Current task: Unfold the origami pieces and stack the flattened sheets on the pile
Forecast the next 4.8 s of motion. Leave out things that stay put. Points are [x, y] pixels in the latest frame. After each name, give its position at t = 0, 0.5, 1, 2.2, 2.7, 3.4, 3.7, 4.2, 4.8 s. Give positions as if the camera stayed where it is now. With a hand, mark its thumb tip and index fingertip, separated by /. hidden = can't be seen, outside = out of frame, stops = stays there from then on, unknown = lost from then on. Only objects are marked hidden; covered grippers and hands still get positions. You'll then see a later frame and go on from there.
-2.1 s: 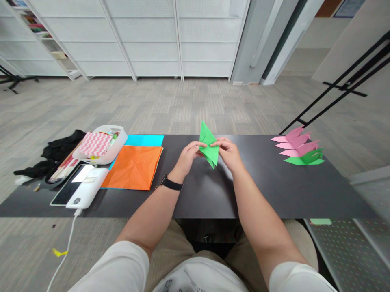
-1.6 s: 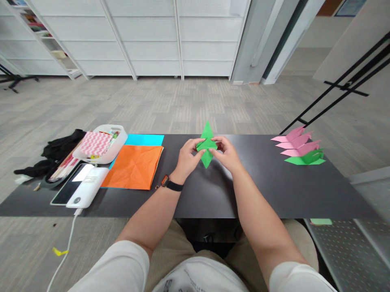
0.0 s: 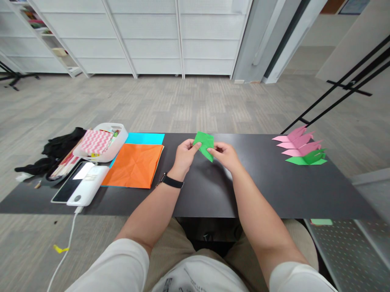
green origami paper: [205, 144] [205, 139] [204, 140] [205, 140] [207, 140] [210, 140] [209, 140] [211, 142] [216, 147]
left hand: [202, 143]/[199, 146] [205, 145]/[200, 144] [208, 147]/[201, 142] [206, 147]/[202, 143] [207, 148]/[205, 144] [212, 153]/[208, 144] [209, 150]/[207, 145] [196, 143]/[194, 144] [208, 153]/[197, 137]
right hand: [207, 150]/[207, 150] [209, 146]/[209, 150] [208, 148]/[204, 143] [210, 150]/[209, 141] [213, 143]/[209, 142] [216, 141]/[214, 141] [217, 140]/[215, 141] [232, 137]/[231, 140] [229, 139]/[230, 144]

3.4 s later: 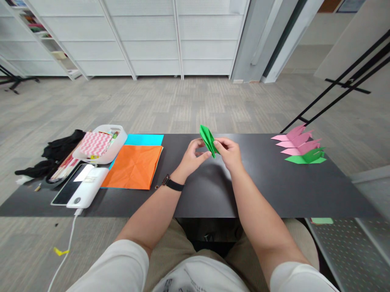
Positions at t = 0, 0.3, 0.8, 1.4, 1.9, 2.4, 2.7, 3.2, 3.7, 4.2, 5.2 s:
green origami paper: [208, 140] [208, 140] [210, 143] [215, 148] [207, 148] [200, 148] [205, 149] [209, 149] [211, 157] [216, 159] [209, 141]
left hand: [211, 154]/[206, 145] [208, 150]/[206, 146] [195, 144]/[193, 144] [206, 153]/[196, 138] [195, 145]/[196, 143] [182, 137]/[183, 141] [185, 138]/[184, 143] [191, 142]/[188, 141] [188, 136]/[189, 142] [176, 131]/[185, 135] [195, 142]/[195, 146]
right hand: [214, 141]/[212, 141] [215, 141]/[213, 142] [230, 137]/[229, 140] [228, 139]/[229, 144] [218, 145]/[221, 145] [219, 149]/[218, 141] [227, 141]/[228, 136] [232, 137]/[234, 139] [227, 139]/[230, 142] [231, 137]/[233, 140] [219, 146]/[223, 144]

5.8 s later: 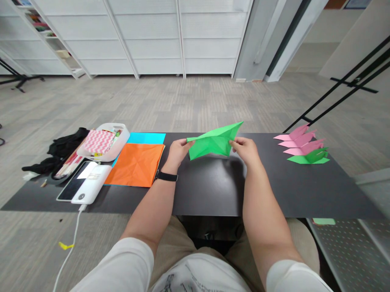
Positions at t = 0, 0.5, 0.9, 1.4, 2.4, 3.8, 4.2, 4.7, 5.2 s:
green origami paper: [213, 142] [217, 149] [212, 159] [211, 164] stops
left hand: [193, 143]/[193, 146] [188, 139]/[194, 138] [197, 146]/[195, 140] [199, 148]/[199, 138] [218, 166]/[212, 150] [217, 174]/[212, 157] [219, 176]/[212, 156] [220, 177]/[212, 156] [202, 166]/[197, 151]
right hand: [229, 142]/[230, 145] [237, 137]/[235, 139] [225, 151]/[227, 146] [225, 158]/[223, 150] [224, 155]/[224, 145] [220, 158]/[223, 146] [222, 172]/[222, 157] [233, 174]/[228, 161] unknown

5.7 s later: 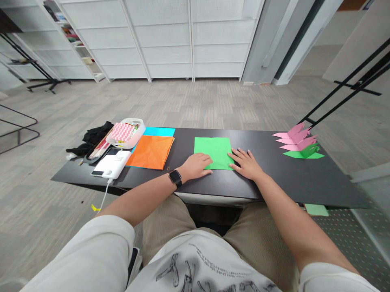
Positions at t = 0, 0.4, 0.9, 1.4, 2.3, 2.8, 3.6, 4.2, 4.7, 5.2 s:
green origami paper: [213, 152] [213, 152] [220, 153] [220, 147] [153, 143] [151, 153] stops
green origami paper: [305, 153] [305, 153] [305, 153] [305, 153] [305, 153] [305, 153] [305, 153] [305, 153] [301, 152] [293, 156]
left hand: [212, 172]/[212, 164] [214, 169]/[211, 170] [220, 174]/[217, 162] [206, 153]/[206, 153] [147, 133]/[146, 125] [165, 152]/[161, 145] unknown
right hand: [230, 165]/[227, 154] [235, 160]/[229, 153] [243, 159]/[234, 150] [241, 143]/[238, 143] [170, 141]/[174, 143] [170, 152]/[171, 146] [172, 152]/[169, 151] [204, 150]/[202, 147] [307, 158]/[306, 154] [301, 156]/[299, 152]

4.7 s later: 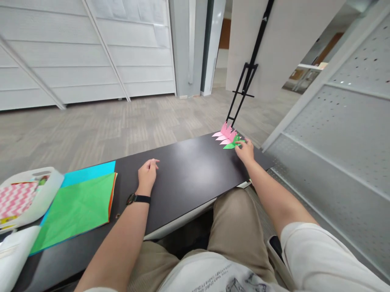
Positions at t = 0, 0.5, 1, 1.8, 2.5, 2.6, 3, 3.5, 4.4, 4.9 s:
green origami paper: [233, 144] [229, 149] [157, 158] [159, 168] [156, 172] [155, 172] [158, 174] [158, 175] [158, 156] [155, 152]
left hand: [154, 159]/[159, 163] [152, 159]/[158, 161] [145, 154]/[150, 154] [158, 158]/[159, 158] [158, 157]/[159, 160] [156, 157]/[157, 160] [155, 157]/[156, 161] [154, 155]/[154, 160] [158, 159]/[155, 156] [155, 158]/[152, 158]
right hand: [238, 147]/[236, 144] [234, 147]/[232, 144] [161, 152]/[159, 155] [160, 156]/[159, 154] [160, 155]/[161, 156] [157, 161]/[160, 160] [157, 165]/[164, 166] [158, 167]/[163, 168] [160, 157]/[162, 156] [157, 161]/[159, 161]

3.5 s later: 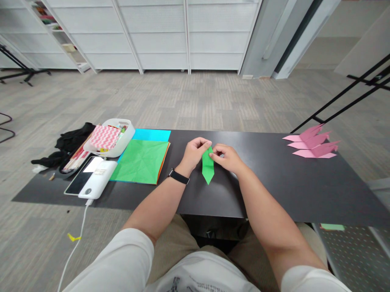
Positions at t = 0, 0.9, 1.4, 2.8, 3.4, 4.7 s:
green origami paper: [208, 164] [213, 144] [211, 139] [215, 150] [213, 149] [209, 145]
left hand: [212, 142]/[208, 146] [213, 147]/[210, 142] [210, 144]/[206, 142] [210, 148]/[212, 148] [215, 150]/[212, 148] [208, 141]/[209, 142]
right hand: [209, 155]/[215, 159] [217, 146]/[218, 145] [211, 149]/[213, 149] [217, 148]/[214, 146] [223, 151]/[219, 148] [215, 150]/[212, 139]

